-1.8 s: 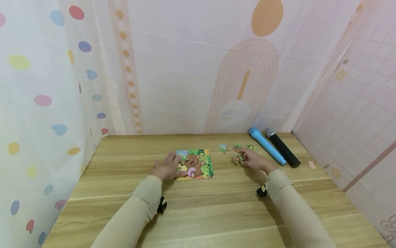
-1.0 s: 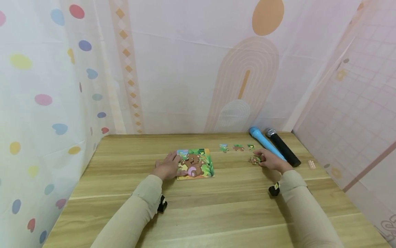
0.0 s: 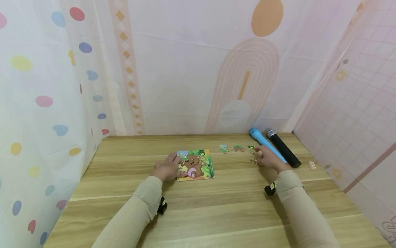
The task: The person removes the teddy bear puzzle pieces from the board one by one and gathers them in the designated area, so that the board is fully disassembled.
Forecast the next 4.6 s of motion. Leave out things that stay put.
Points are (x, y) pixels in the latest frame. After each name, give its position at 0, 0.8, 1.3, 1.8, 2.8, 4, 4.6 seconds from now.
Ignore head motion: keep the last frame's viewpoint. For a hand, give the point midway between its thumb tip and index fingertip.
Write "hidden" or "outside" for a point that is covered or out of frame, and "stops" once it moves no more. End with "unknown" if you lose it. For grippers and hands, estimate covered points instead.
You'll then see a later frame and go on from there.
right hand: (246, 153) (199, 155) (187, 162) (187, 160) (186, 161) (187, 160) (190, 158)

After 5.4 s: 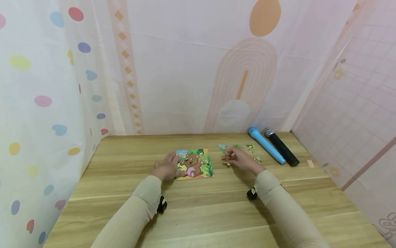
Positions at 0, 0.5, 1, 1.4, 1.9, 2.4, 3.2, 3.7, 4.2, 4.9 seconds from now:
brown bear face puzzle piece: (228, 159) (241, 159) stops
right hand: (218, 158) (232, 157) (232, 157) (232, 157) (233, 156) (222, 151) (190, 158) (180, 163) (179, 162) (177, 161)

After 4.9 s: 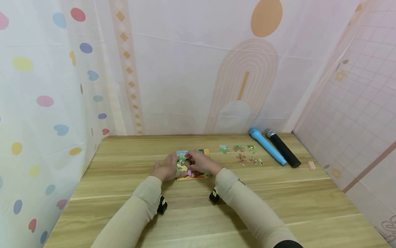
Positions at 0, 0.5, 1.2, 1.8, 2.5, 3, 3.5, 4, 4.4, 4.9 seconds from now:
brown and cream puzzle piece: (185, 163) (185, 163) (186, 162) (197, 159) (211, 157) (220, 157) (225, 159) stops
right hand: (178, 162) (177, 161) (180, 160) (190, 157) (204, 155) (211, 155) (217, 157) (219, 157) (219, 157) (210, 156)

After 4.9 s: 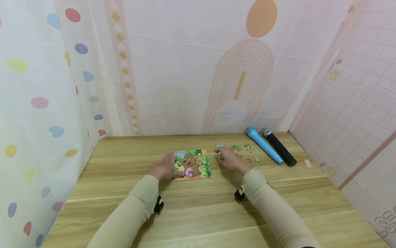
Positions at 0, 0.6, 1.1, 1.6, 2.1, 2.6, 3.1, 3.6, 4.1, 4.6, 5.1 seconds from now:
right hand: (207, 156) (195, 171) (195, 172) (195, 171) stops

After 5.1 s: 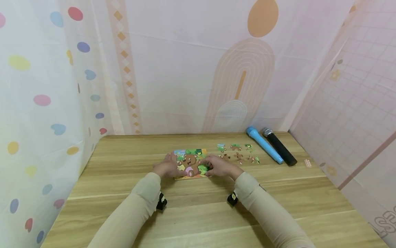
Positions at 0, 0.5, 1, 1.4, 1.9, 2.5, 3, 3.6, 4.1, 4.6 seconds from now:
green leafy corner puzzle piece: (204, 169) (204, 168) (206, 167) (212, 166) (224, 164) (239, 164) (251, 165) (257, 170) stops
right hand: (193, 168) (194, 167) (198, 164) (205, 163) (215, 161) (230, 160) (242, 162) (248, 167) (249, 167) (249, 161)

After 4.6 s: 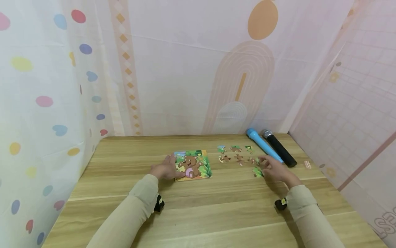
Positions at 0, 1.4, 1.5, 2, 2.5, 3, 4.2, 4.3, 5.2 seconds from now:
pink and brown puzzle piece: (193, 174) (193, 174) (193, 174) (193, 173) (193, 172) (193, 171) (239, 168) stops
right hand: (249, 162) (187, 172) (187, 172) (185, 171) (185, 169) (186, 168) (231, 166) stops

